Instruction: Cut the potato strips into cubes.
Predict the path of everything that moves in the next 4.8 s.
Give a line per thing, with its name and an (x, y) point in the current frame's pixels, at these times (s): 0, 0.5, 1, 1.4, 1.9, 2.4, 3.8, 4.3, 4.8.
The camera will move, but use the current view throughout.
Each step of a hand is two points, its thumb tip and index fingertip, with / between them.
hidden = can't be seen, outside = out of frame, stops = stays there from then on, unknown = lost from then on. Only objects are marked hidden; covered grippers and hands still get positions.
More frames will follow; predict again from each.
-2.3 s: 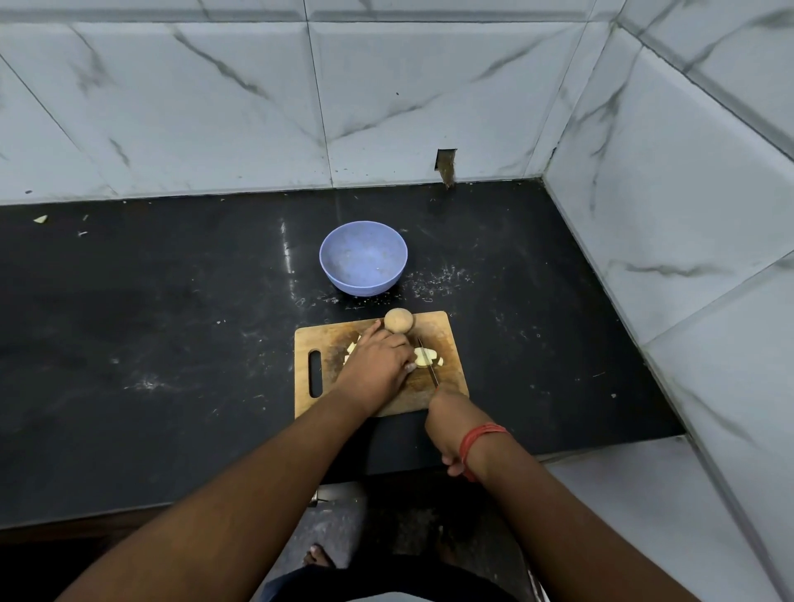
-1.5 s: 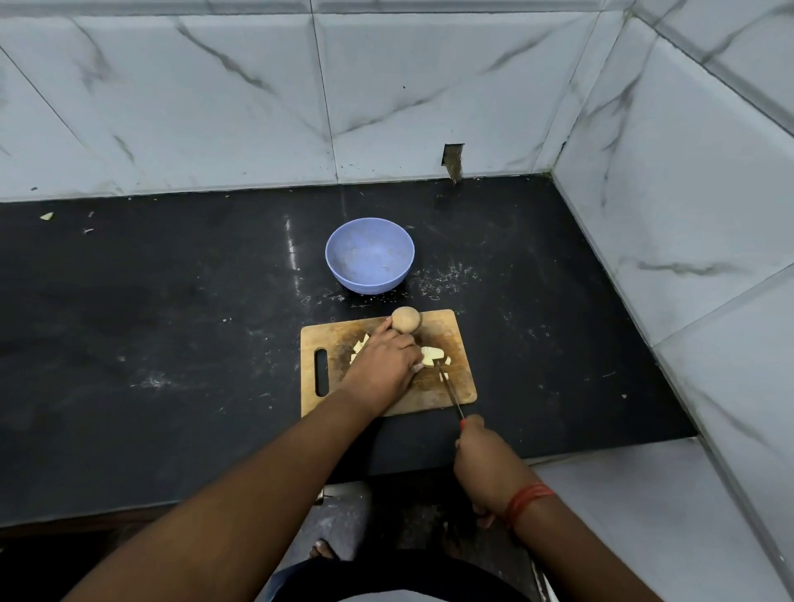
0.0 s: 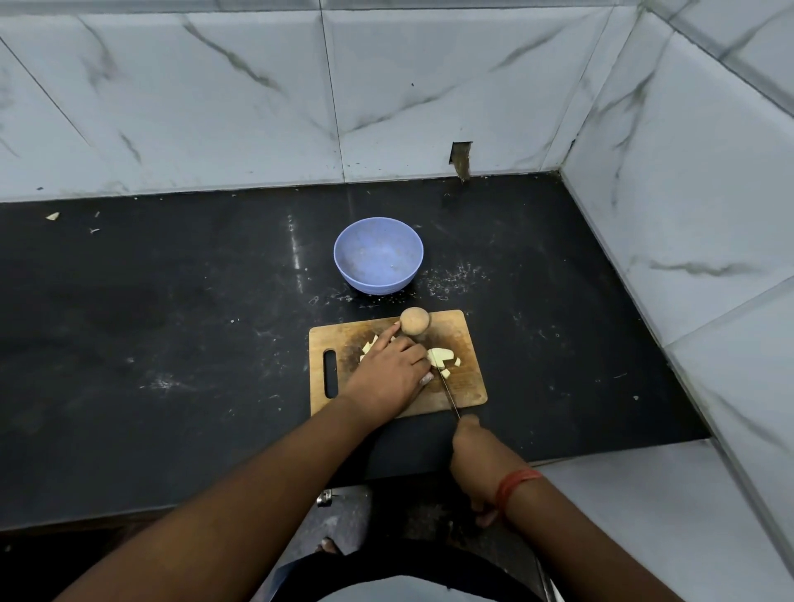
knife with orange handle: (450, 398) (499, 343) (451, 320) (423, 325) (486, 314) (426, 321) (468, 310) (474, 313) (453, 312)
round brown potato: (414, 321) (414, 321) (414, 321) (414, 321) (424, 321) (372, 337) (433, 337) stops
pile of diced potato: (439, 359) (382, 359) (403, 352) (397, 365) (363, 346) stops
left hand: (426, 375)/(422, 365) (457, 391)/(454, 366) (410, 379)/(408, 356) (380, 346)/(380, 347) (427, 328)/(426, 302) (383, 341)/(376, 313) (425, 351)/(427, 319) (432, 360)/(436, 331) (427, 357)/(433, 323)
right hand: (461, 445)/(460, 429) (488, 373)/(487, 385) (460, 352)/(451, 346) (424, 352)/(413, 348) (475, 337)/(467, 333) (426, 347)/(417, 345) (455, 336)/(447, 326) (461, 334)/(455, 330) (445, 333)/(442, 329)

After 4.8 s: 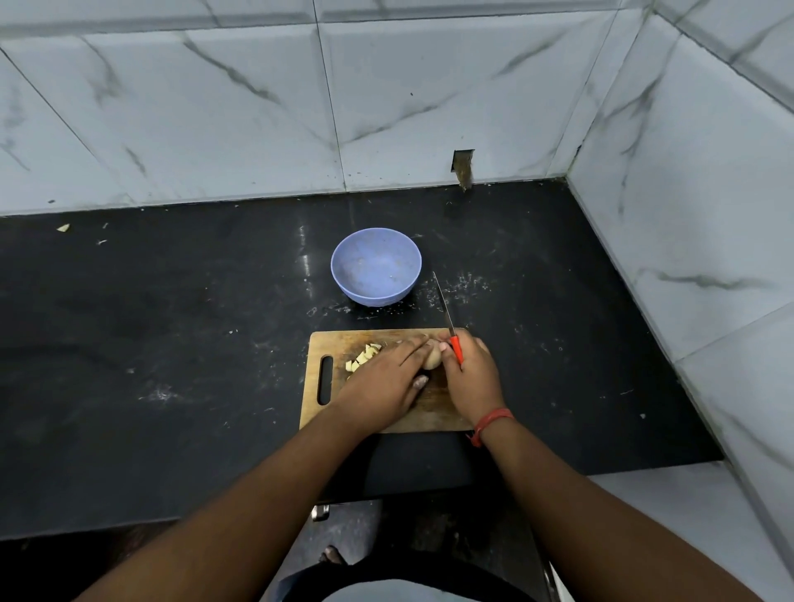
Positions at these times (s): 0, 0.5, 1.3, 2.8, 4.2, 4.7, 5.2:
knife with orange handle: (450, 325) (451, 327) (469, 338) (440, 354) (456, 375) (445, 363) (436, 352)
left hand: (424, 372)/(430, 336) (426, 368)/(423, 350) (428, 363)/(425, 350) (422, 359)/(424, 353) (423, 356)/(424, 352) (422, 356)/(421, 352) (422, 357)/(418, 355)
right hand: (443, 346)/(440, 342) (441, 350)/(436, 347) (466, 355)/(459, 357) (434, 412)/(430, 421) (466, 424)/(463, 410) unknown

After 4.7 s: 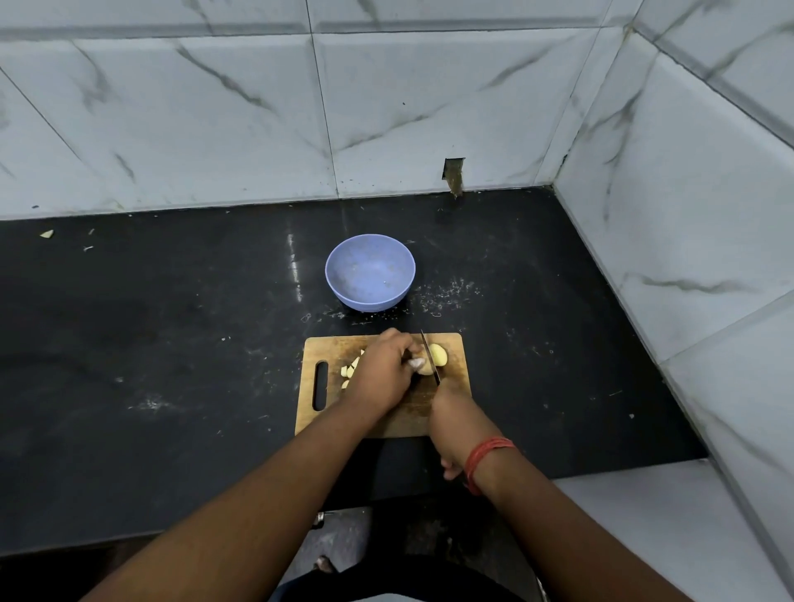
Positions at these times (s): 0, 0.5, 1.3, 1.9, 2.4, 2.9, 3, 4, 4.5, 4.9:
knife with orange handle: (440, 367) (431, 357) (437, 373) (432, 367) (431, 362) (431, 357) (427, 349) (425, 347) (427, 368) (443, 401)

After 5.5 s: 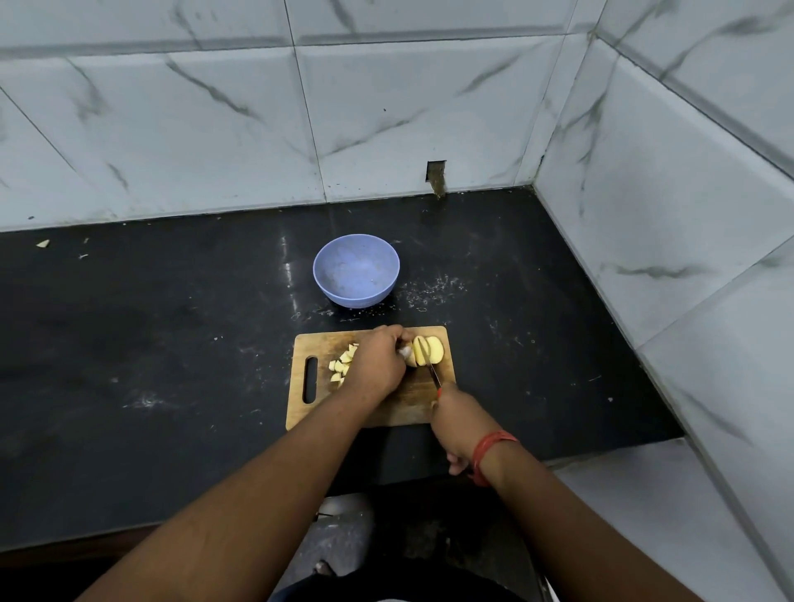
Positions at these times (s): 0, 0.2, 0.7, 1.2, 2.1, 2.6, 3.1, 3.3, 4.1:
knife with orange handle: (433, 372) (427, 374) (424, 371) (433, 386) (396, 349) (409, 342) (416, 363) (427, 363) (418, 382)
round brown potato: (411, 353) (408, 353) (409, 354) (409, 357) (406, 380) stops
left hand: (402, 347)/(410, 342) (402, 347)/(410, 342) (402, 350)/(408, 347) (402, 351)/(411, 341) (402, 377)/(395, 363) (401, 398)/(399, 374) (387, 389)/(405, 361) (392, 393)/(402, 367) (392, 393)/(406, 372)
right hand: (447, 410)/(440, 401) (437, 411)/(436, 410) (433, 397)/(431, 437) (454, 437)/(444, 445) (415, 374)/(404, 365) (420, 378)/(410, 369) (424, 394)/(411, 389) (427, 387)/(417, 381) (417, 423)/(415, 444)

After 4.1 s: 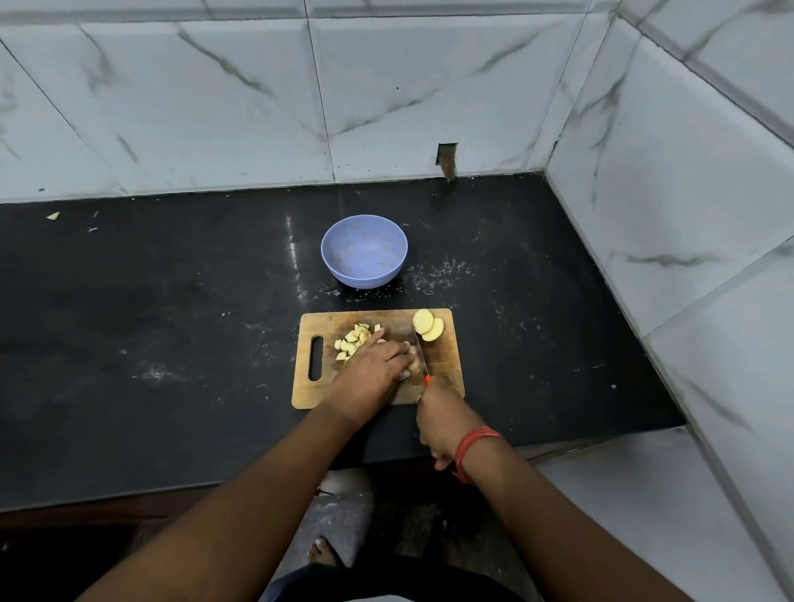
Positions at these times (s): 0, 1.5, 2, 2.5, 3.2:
knife with orange handle: (423, 362) (441, 404) (427, 381) (415, 360) (421, 383)
right hand: (420, 402)/(418, 422) (451, 450)/(455, 445) unknown

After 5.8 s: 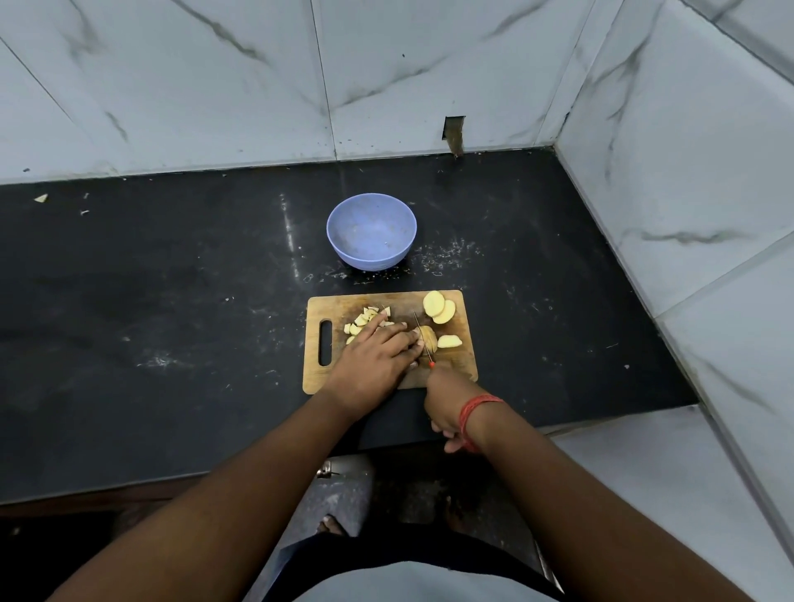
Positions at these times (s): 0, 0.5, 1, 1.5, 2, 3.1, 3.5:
knife with orange handle: (426, 346) (464, 399) (419, 306) (435, 303) (431, 288) (447, 360) (440, 368)
left hand: (409, 359)/(417, 343) (414, 358)/(415, 340) (413, 360)/(413, 336) (418, 362)/(421, 335) (427, 363)/(421, 341) (416, 375)/(416, 346) (417, 353)/(441, 329)
right hand: (443, 382)/(435, 415) (485, 446)/(474, 426) (419, 347)/(433, 333) (440, 329)/(438, 335) (437, 313)/(439, 316) (453, 391)/(454, 380) (460, 410)/(458, 376)

